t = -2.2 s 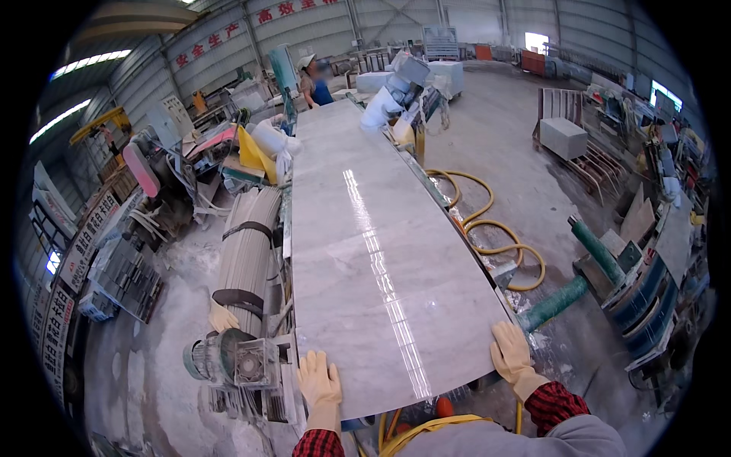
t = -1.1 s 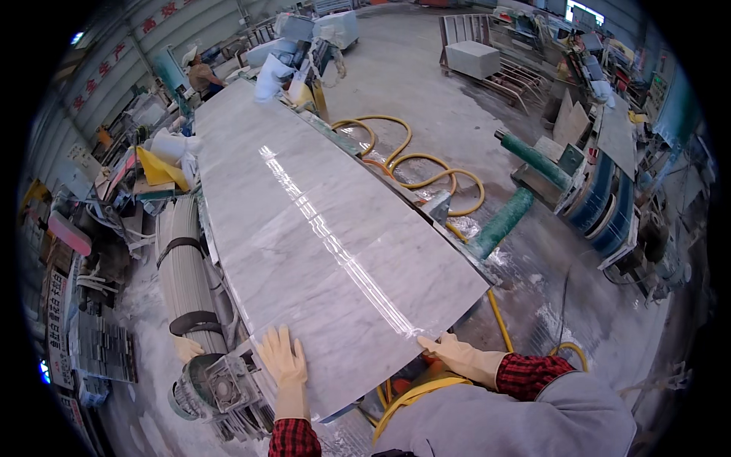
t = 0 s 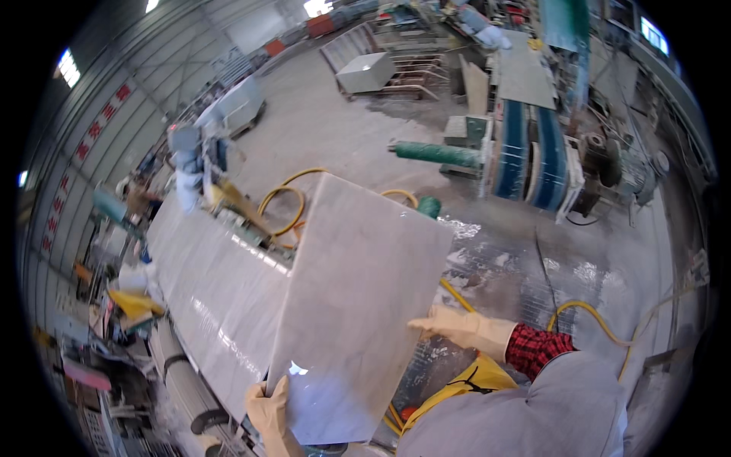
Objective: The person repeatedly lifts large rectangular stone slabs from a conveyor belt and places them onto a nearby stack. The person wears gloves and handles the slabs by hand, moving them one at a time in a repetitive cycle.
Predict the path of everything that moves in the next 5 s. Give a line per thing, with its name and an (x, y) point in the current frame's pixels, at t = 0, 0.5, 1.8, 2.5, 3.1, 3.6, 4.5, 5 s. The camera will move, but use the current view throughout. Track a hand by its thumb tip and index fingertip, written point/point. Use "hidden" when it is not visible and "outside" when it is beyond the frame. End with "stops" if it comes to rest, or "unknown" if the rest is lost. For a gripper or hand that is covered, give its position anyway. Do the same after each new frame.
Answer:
rectangular grey-white marble slab: (356, 303) (508, 204) (528, 161) (532, 127) (530, 121) (531, 120) (529, 110) (530, 115)
left hand: (284, 376)/(277, 388) (428, 247)/(434, 263) (476, 209)/(484, 220) (482, 187)/(486, 197) (487, 185)/(488, 195) (489, 183)/(489, 193) (527, 157)/(525, 142) (480, 166)/(481, 155)
right hand: (413, 326)/(406, 314) (542, 195)/(533, 186) (548, 245)/(545, 251) (551, 191)/(551, 204) (557, 175)/(555, 189) (558, 194)/(561, 187) (533, 148)/(541, 134) (502, 177)/(502, 164)

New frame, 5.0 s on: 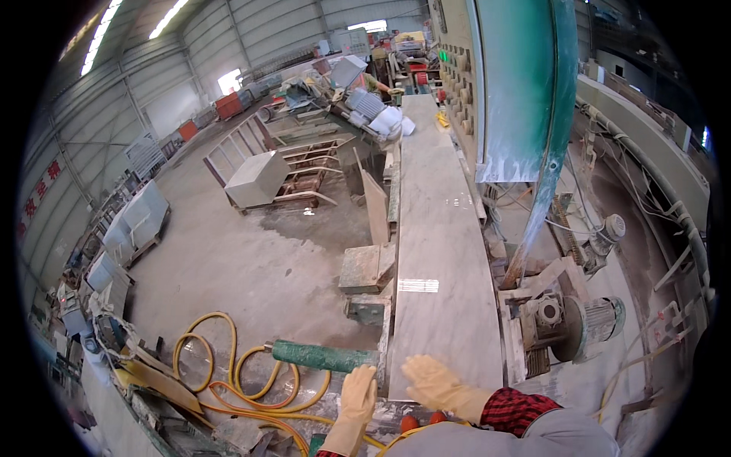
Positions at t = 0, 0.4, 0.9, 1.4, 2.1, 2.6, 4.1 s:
left hand: (377, 384)/(377, 370) (358, 402)/(354, 389) (356, 414)/(351, 403) outside outside unknown
right hand: (410, 386)/(409, 361) (407, 394)/(400, 375) (492, 379)/(488, 366) (408, 378)/(410, 352) outside outside outside

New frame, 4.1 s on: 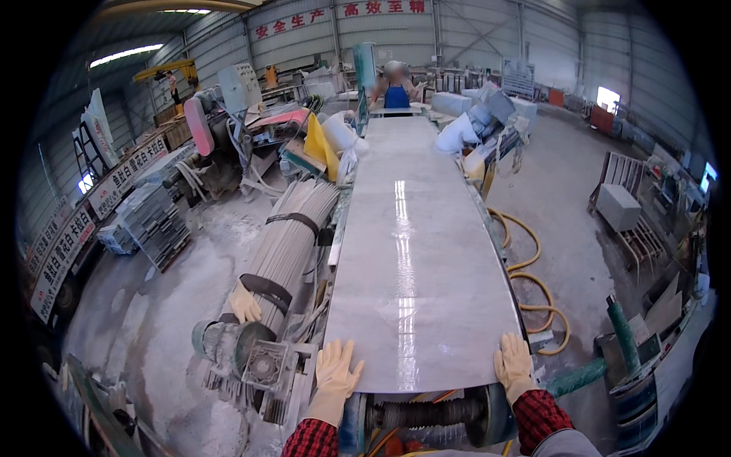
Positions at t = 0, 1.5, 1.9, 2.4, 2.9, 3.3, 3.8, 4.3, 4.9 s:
left hand: (361, 363)/(350, 343) (354, 363)/(346, 345) (354, 364)/(346, 347) (355, 362)/(348, 345) (353, 357)/(346, 338) (357, 353)/(351, 334) (338, 346)/(339, 331) stops

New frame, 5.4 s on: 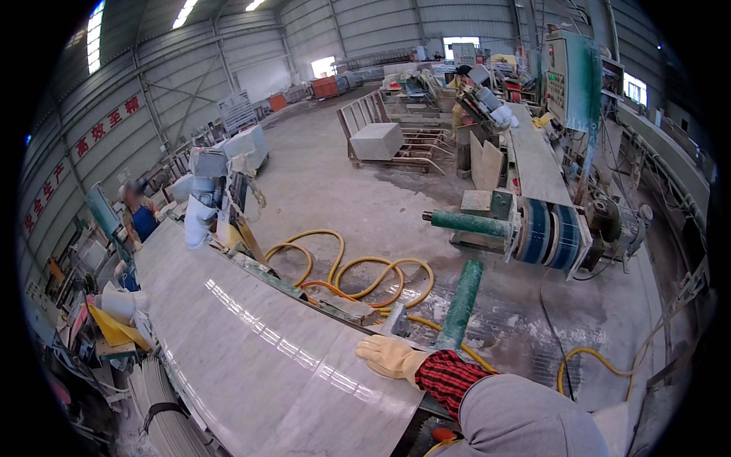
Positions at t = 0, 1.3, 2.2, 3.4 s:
right hand: (371, 362)/(359, 352) (377, 363)/(368, 355) (425, 383)/(418, 370) (431, 385)/(423, 372)

